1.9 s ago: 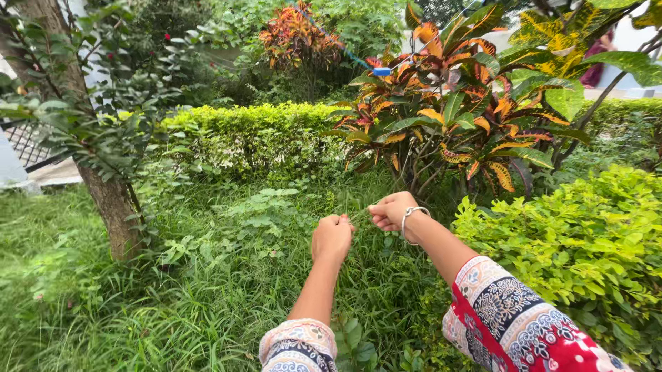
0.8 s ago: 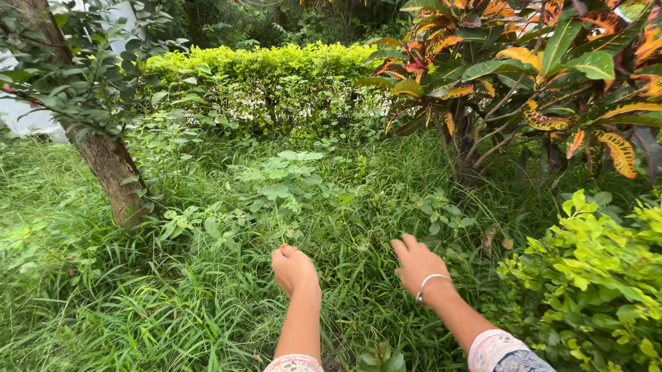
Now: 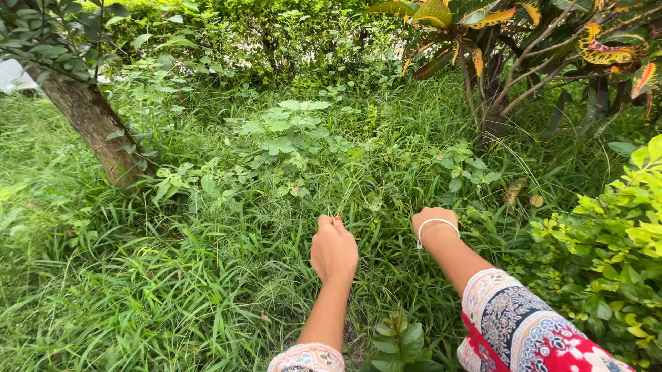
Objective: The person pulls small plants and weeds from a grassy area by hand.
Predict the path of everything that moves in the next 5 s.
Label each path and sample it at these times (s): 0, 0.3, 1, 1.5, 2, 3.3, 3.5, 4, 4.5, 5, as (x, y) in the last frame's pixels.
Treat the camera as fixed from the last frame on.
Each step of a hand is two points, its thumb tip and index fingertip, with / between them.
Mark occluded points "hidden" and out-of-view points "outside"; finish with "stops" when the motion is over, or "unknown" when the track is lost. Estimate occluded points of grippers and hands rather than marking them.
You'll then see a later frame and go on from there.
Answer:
bunch of thin grass stems: (342, 203) (343, 200) (349, 186) (368, 189) hidden hidden hidden hidden hidden hidden
left hand: (334, 221)/(336, 231) (336, 217)/(337, 227) (345, 203)/(342, 199) (365, 203)/(353, 200) (285, 305)/(283, 294) (252, 301)/(244, 306) (276, 289)/(274, 281) (299, 327)/(284, 317) (256, 329)/(245, 330) (271, 266)/(268, 254)
right hand: (424, 227)/(425, 228) (438, 228)/(436, 225) (384, 213)/(388, 219) (374, 194)/(379, 202) (357, 302)/(358, 293) (313, 229)/(312, 224) (376, 260)/(382, 249) (320, 299)/(307, 271) (306, 288)/(303, 283) (351, 207)/(348, 210)

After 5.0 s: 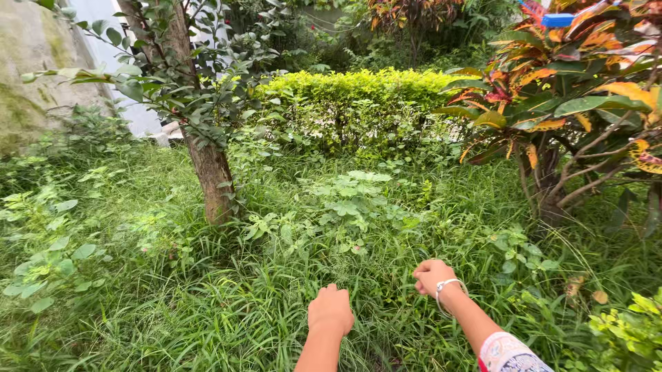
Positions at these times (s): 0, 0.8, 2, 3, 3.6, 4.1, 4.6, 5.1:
bunch of thin grass stems: hidden hidden (324, 224) (289, 286) (281, 291) (267, 268) (291, 257) (280, 256)
left hand: (342, 316)/(340, 304) (330, 309)/(328, 295) (317, 225)/(325, 225) (282, 288)/(289, 285) (272, 297)/(281, 298) (262, 279)/(272, 278) (284, 271)/(293, 273) (275, 282)/(282, 272)
right hand: (419, 273)/(415, 276) (351, 278)/(353, 283) (339, 266)/(338, 270) (321, 262)/(323, 245) (329, 286)/(328, 285) (309, 248)/(310, 258) (292, 267)/(294, 269) (296, 253)/(298, 258)

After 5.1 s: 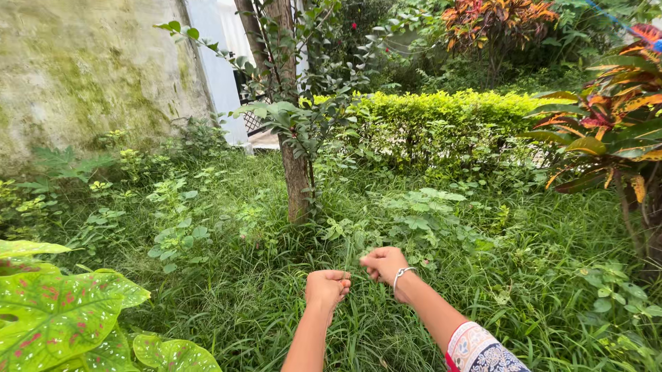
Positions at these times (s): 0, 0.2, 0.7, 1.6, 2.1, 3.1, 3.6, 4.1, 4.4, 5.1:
bunch of thin grass stems: (348, 261) (327, 274) (329, 301) (336, 280) (338, 273) (307, 304) (312, 296) (319, 265) (340, 259) (358, 307)
left hand: (341, 285)/(348, 276) (323, 293)/(332, 288) (328, 313)/(335, 310) (333, 296)/(342, 294) (339, 283)/(342, 282) (311, 314)/(316, 315) (313, 307)/(319, 308) (320, 281)/(327, 284) (338, 271)/(346, 274) (351, 323)/(353, 330)
right hand: (362, 261)/(364, 266) (393, 273)/(394, 277) (360, 301)/(361, 291) (393, 309)/(392, 313) (343, 289)/(346, 281) (344, 320)/(335, 313) (369, 303)/(375, 302) (365, 269)/(367, 273) (362, 258)/(366, 261) (360, 306)/(360, 298)

